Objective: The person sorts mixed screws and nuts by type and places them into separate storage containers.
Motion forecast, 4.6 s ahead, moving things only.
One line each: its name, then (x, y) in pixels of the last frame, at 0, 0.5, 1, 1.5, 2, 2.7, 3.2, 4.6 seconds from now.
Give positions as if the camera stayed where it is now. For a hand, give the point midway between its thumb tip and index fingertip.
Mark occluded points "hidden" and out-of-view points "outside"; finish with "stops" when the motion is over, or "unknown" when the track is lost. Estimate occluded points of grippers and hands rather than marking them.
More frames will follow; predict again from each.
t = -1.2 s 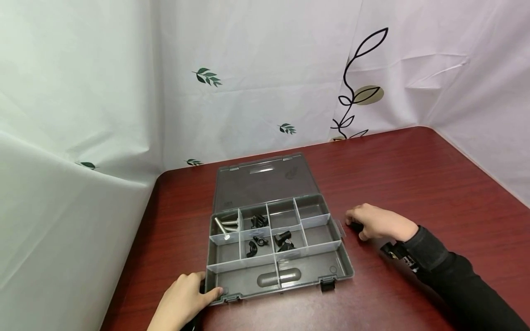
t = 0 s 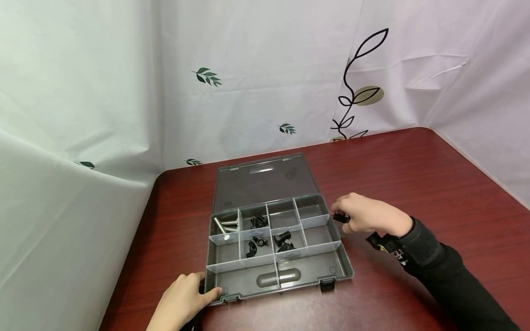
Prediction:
large black bolt: (341, 218) (324, 218) (307, 223) (298, 228) (290, 231) stops
right hand: (340, 225) (320, 222) (303, 226) (292, 231) (285, 236) (278, 235) (302, 220) (353, 208)

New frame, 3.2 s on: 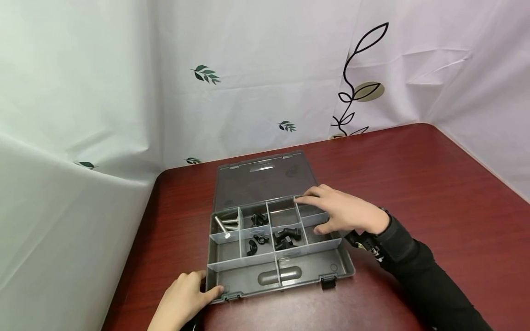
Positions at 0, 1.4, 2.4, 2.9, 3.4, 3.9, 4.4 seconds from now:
black wing nut: hidden hidden (381, 212) (384, 211) (387, 211) (391, 206) (374, 209)
right hand: (302, 219) (353, 206) (383, 216) (388, 211) (389, 207) (386, 203) (368, 204)

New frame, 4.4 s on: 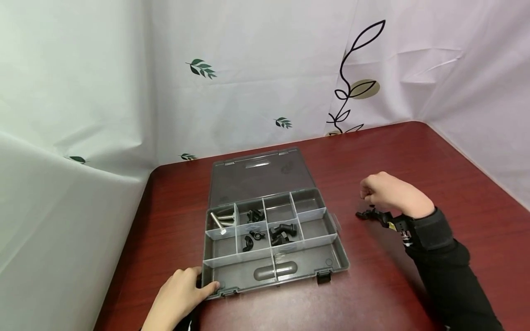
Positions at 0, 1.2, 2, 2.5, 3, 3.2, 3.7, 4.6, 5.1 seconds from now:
black wing nut: (370, 205) (309, 209) (272, 220) (254, 230) (262, 244) stops
right hand: (364, 200) (315, 206) (275, 217) (254, 226) (242, 229) (242, 228) (257, 222) (286, 208) (301, 204)

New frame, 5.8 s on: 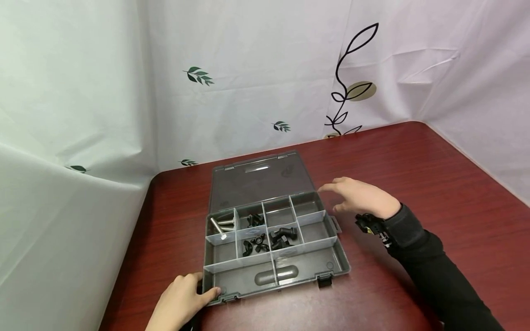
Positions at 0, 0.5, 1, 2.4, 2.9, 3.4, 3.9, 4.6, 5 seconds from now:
black wing nut: (363, 218) (363, 218) (363, 218) hidden (341, 203) (322, 206) (306, 213) (276, 227) (265, 232)
right hand: (326, 202) (342, 207) (357, 215) unknown

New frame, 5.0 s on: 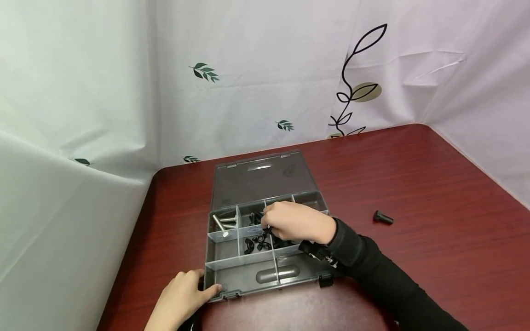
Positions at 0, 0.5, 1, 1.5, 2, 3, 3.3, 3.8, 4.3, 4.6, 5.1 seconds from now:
black wing nut: (267, 231) (258, 236) (256, 241) stops
right hand: (268, 231) (258, 234) (243, 231) (256, 225) (285, 215) (325, 207) (335, 205) (356, 209) (372, 218) (377, 223) (381, 222)

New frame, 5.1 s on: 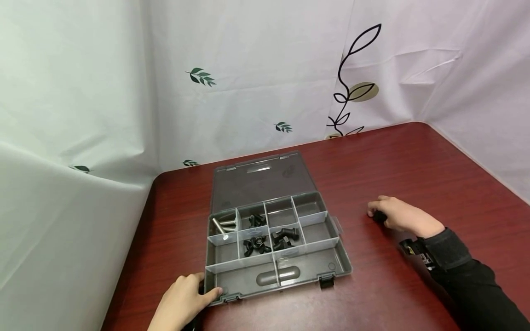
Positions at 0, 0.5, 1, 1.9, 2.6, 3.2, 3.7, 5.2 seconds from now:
large black bolt: (380, 217) (379, 217) (374, 213) (338, 216) (320, 219) (302, 225) (295, 228) (289, 232)
right hand: (380, 221) (379, 221) (370, 219) (333, 222) (315, 224) (298, 230) (290, 232) (282, 223)

